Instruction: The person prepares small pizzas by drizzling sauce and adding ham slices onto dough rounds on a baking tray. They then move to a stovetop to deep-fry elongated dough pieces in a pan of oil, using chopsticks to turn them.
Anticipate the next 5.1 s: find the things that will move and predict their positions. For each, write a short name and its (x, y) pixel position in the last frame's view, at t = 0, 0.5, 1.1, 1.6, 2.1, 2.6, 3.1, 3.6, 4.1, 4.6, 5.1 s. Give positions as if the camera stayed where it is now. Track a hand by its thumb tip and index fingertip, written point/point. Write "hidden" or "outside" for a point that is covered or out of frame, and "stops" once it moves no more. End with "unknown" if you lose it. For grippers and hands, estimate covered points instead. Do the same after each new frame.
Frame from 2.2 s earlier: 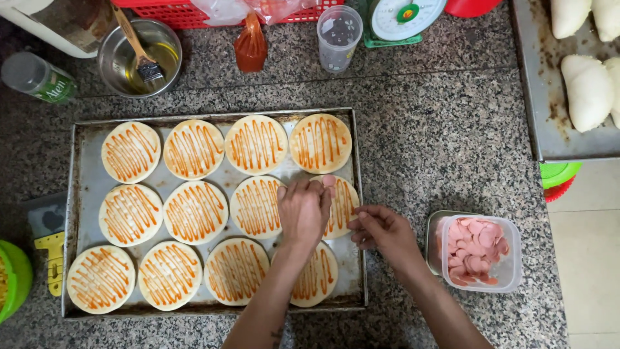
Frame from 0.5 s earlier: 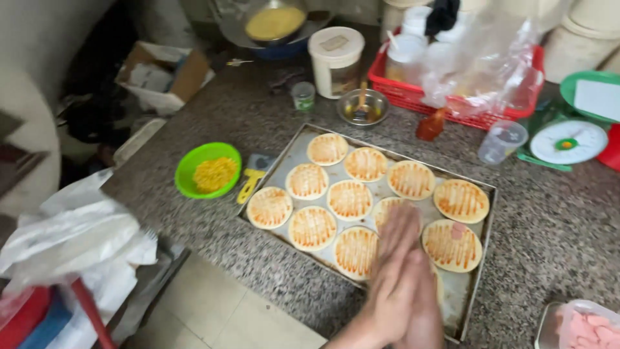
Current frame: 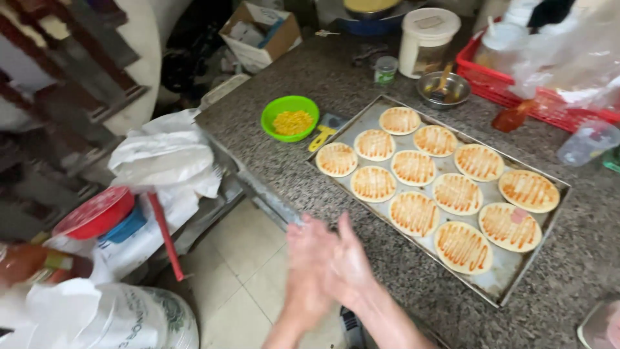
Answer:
yellow-handled metal scraper: (327, 130) (327, 130) (327, 130) (332, 129) (304, 166) outside outside hidden hidden outside outside
left hand: (338, 275)/(324, 230) (243, 177)/(263, 170) (311, 134)/(313, 135) (326, 145)/(324, 126) (294, 179)/(295, 149) outside outside outside outside outside outside
right hand: (345, 213)/(303, 210) (272, 235)/(273, 214) (341, 192)/(340, 189) (346, 203)/(345, 202) (370, 214)/(366, 211) outside outside unknown

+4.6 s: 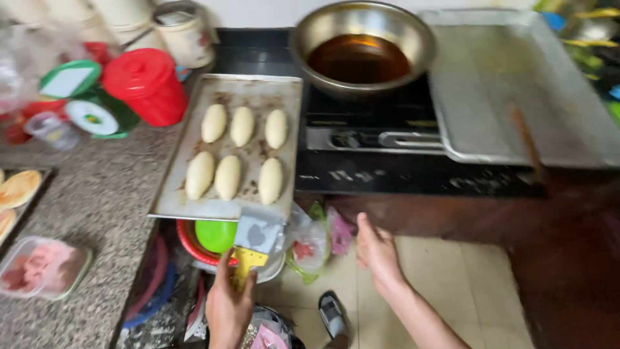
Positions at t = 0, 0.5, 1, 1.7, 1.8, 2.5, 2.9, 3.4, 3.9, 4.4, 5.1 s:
yellow-handled metal scraper: (254, 247) (193, 208) (161, 226) (146, 160) (152, 161) (160, 164) (164, 165) (161, 162) (168, 126) (213, 114) (220, 127)
elongated dough piece: (200, 174) (200, 174) (200, 174) (200, 174) (200, 174) (198, 174) (204, 178) (198, 168) (220, 99) (350, 27) (357, 50)
left hand: (256, 271)/(232, 248) (203, 230)/(189, 235) (160, 251)/(136, 244) (122, 166)/(132, 160) (133, 165)/(141, 159) (147, 165)/(147, 167) (152, 165)/(155, 166) (147, 163)/(151, 164) (149, 141)/(147, 122) (192, 128)/(190, 105) (202, 139)/(196, 120)
right hand: (360, 215)/(369, 243) (310, 157)/(314, 173) (256, 149)/(256, 152) (200, 153)/(224, 161) (195, 152)/(219, 162) (189, 161)/(217, 169) (193, 174)/(220, 171) (183, 165)/(213, 159) (215, 96)/(230, 82) (341, 33)/(358, 0) (347, 56)/(357, 26)

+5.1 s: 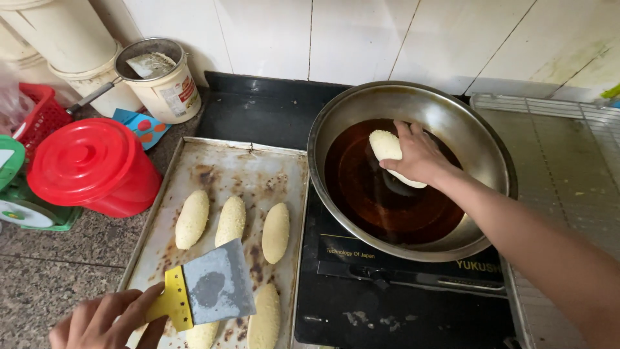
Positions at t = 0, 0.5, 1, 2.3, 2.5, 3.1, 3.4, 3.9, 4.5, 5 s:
yellow-handled metal scraper: (192, 293) (190, 301) (188, 304) (132, 301) (147, 313) (174, 318) (183, 316) (157, 317) (185, 298) (185, 325)
elongated dough piece: (395, 158) (395, 161) (397, 154) (430, 139) stops
elongated dough piece: (202, 334) (202, 334) (202, 334) (202, 334) (202, 334) (211, 312) (213, 313) (209, 303) (375, 157) (373, 165)
left hand: (162, 309)/(156, 280) (157, 318)/(153, 287) (153, 319)/(149, 288) (100, 316)/(104, 300) (117, 317)/(124, 313) (151, 326)/(152, 317) (162, 326)/(162, 313) (131, 332)/(135, 308) (157, 320)/(152, 292) (158, 346)/(149, 318)
right hand: (381, 164)/(397, 121) (387, 158)/(396, 135) (401, 149)/(405, 139) (240, 234)/(243, 228) (216, 286)/(245, 274) (206, 305)/(245, 290) (207, 309)/(243, 292) (210, 302)/(237, 266) (373, 165)/(389, 115) (366, 170)/(369, 130)

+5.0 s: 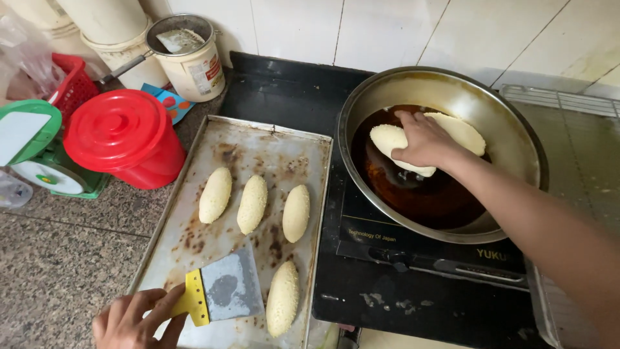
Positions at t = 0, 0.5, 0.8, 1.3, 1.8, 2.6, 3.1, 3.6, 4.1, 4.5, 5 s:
yellow-handled metal scraper: (210, 293) (208, 294) (212, 289) (237, 299) (251, 297) (240, 293) (228, 266) (235, 290) (248, 305) (252, 306) (242, 312)
elongated dough piece: (400, 149) (391, 156) (381, 164) stops
elongated dough piece: (282, 299) (282, 299) (282, 299) (288, 295) (289, 295) (288, 288) (422, 172) (440, 161) (434, 164) (430, 151) (430, 151)
left hand: (185, 311)/(178, 283) (180, 314)/(178, 284) (188, 305)/(191, 279) (212, 297)/(218, 293) (225, 292)/(232, 292) (213, 304)/(222, 281) (201, 286)/(197, 258) (211, 312)/(205, 282) (224, 329)/(220, 301) (237, 333)/(227, 308) (231, 340)/(219, 323)
right hand: (392, 154)/(397, 115) (377, 149)/(392, 103) (310, 212)/(313, 189) (282, 289)/(314, 273) (276, 296)/(311, 279) (278, 291)/(309, 261) (418, 187)/(439, 128) (429, 165)/(438, 121) (421, 168)/(430, 122) (451, 174)/(470, 112) (539, 224)/(549, 198)

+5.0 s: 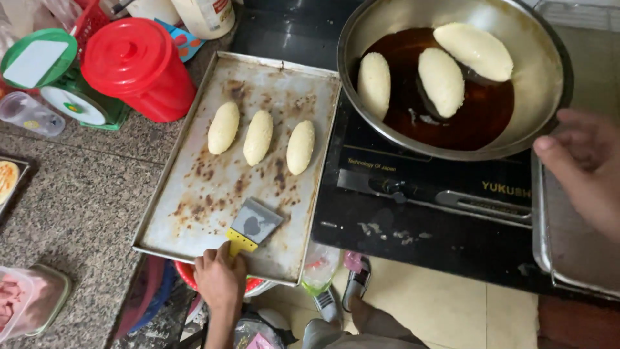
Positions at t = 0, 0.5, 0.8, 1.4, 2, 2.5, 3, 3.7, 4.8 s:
wooden chopstick: hidden hidden outside outside (559, 121) (442, 38) (443, 25) (451, 32) (453, 34)
wooden chopstick: hidden hidden outside outside (613, 93) (552, 60) (536, 56) stops
left hand: (236, 255)/(226, 241) (242, 250)/(225, 238) (487, 302)/(495, 297) outside outside outside outside outside outside
right hand: (540, 140)/(556, 113) outside outside outside outside (572, 45)/(560, 47) (550, 41)/(542, 43) stops

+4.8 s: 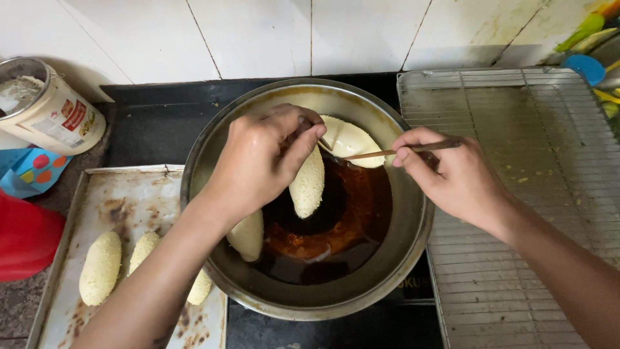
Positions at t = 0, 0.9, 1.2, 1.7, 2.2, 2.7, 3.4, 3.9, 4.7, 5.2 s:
elongated dough piece: (351, 142) (352, 142) (348, 139) (343, 145) (344, 138) (345, 137) (331, 135) (327, 144) (340, 142) (347, 140)
wooden chopstick: (318, 139) (329, 156) (321, 147) (313, 146) (315, 136) (318, 136) (308, 145) (288, 144) (318, 115) (345, 98)
wooden chopstick: (401, 150) (407, 150) (408, 150) (398, 163) (391, 146) (393, 143) (401, 143) (398, 135) (392, 155) (396, 153)
left hand: (321, 129)/(312, 140) (334, 142)/(329, 147) (325, 140)/(318, 146) (313, 134)/(307, 144) (316, 128)/(313, 133) (323, 129)/(314, 140) (308, 140)/(303, 144) (284, 143)/(283, 148) (320, 106)/(313, 116) (366, 64)/(345, 81)
right hand: (400, 153)/(395, 152) (406, 150)/(398, 150) (409, 152)/(403, 154) (395, 166)/(388, 161) (386, 151)/(382, 150) (390, 145)/(384, 144) (397, 143)/(391, 142) (393, 139)/(390, 136) (391, 159)/(386, 156) (397, 155)/(391, 153)

